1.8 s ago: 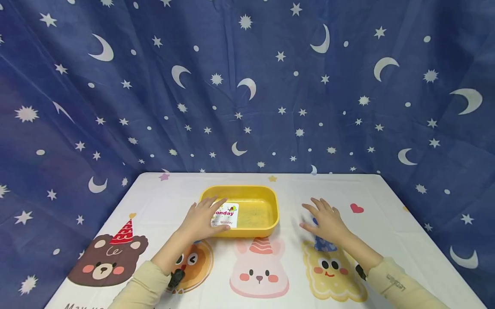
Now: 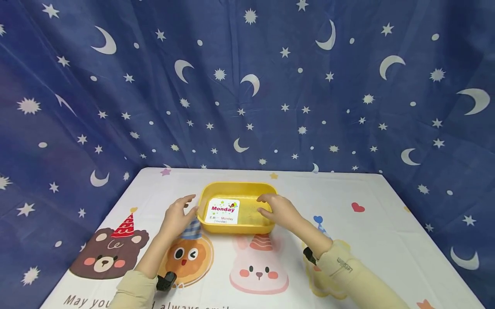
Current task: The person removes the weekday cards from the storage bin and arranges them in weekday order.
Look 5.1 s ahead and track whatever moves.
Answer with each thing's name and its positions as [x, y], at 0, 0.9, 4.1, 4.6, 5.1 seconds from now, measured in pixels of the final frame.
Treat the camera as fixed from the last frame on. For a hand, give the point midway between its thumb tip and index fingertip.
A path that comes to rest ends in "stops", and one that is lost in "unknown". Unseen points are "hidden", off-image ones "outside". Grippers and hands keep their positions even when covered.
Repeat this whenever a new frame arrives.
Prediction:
right hand: [257, 206] [242, 196] unknown

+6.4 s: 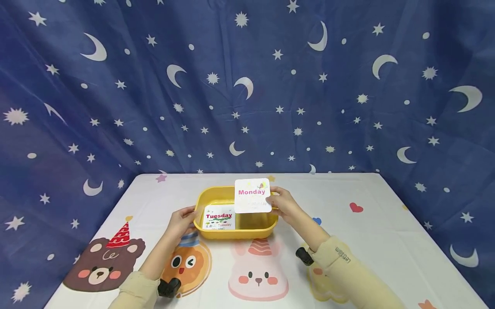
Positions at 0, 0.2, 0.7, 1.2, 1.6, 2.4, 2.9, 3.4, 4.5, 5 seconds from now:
Monday card: [252, 196] [264, 197] [289, 192] [291, 189] [288, 190] [287, 193] stops
right hand: [265, 195] [276, 193] [300, 190] [303, 188] [297, 190] [297, 193] [298, 192] [298, 196] [287, 187] [266, 191]

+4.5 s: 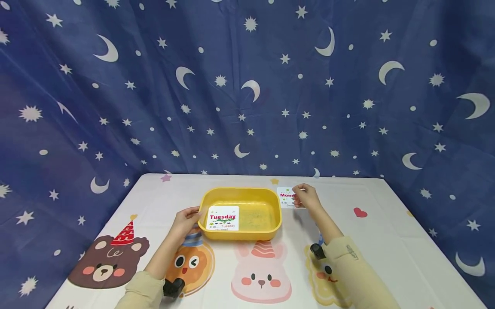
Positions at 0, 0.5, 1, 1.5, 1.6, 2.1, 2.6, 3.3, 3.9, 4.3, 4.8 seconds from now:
right hand: [291, 190] [271, 193] [250, 201] [238, 207] [238, 208] [238, 210] [234, 212] [231, 216] [232, 214] [233, 213] [236, 210]

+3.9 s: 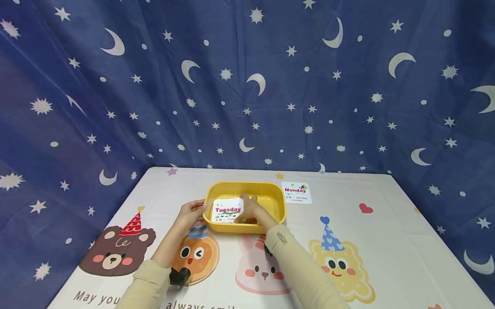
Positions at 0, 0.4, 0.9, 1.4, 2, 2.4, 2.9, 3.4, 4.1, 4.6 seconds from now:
Tuesday card: [227, 210] [230, 209] [232, 208] [237, 205] [238, 203] [238, 202] [248, 199] [263, 198] [290, 200] [308, 196]
right hand: [236, 209] [238, 207] [241, 204] [247, 200] [250, 195] [251, 193] [262, 191] [277, 189] [304, 193] [319, 191]

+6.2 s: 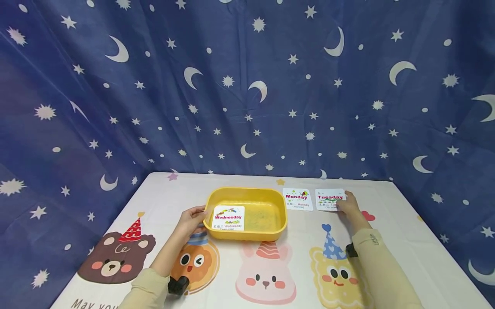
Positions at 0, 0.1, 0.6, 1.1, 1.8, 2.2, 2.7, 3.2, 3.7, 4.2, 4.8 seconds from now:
right hand: [340, 198] [339, 198] [337, 200] [337, 205] [341, 197] [329, 192] [312, 192] [294, 189] [269, 195] [254, 204] [248, 208]

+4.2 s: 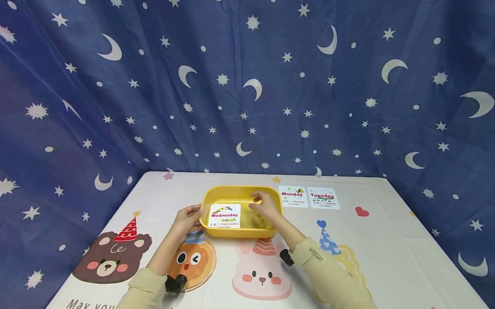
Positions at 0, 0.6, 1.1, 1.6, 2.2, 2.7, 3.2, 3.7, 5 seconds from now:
Wednesday card: [224, 216] [224, 216] [224, 216] [225, 216] [225, 216] [227, 215] [230, 214] [232, 212] [241, 205]
right hand: [249, 201] [244, 206] [243, 207] [238, 210] [232, 215] [235, 212] [237, 209] [239, 204] [250, 194]

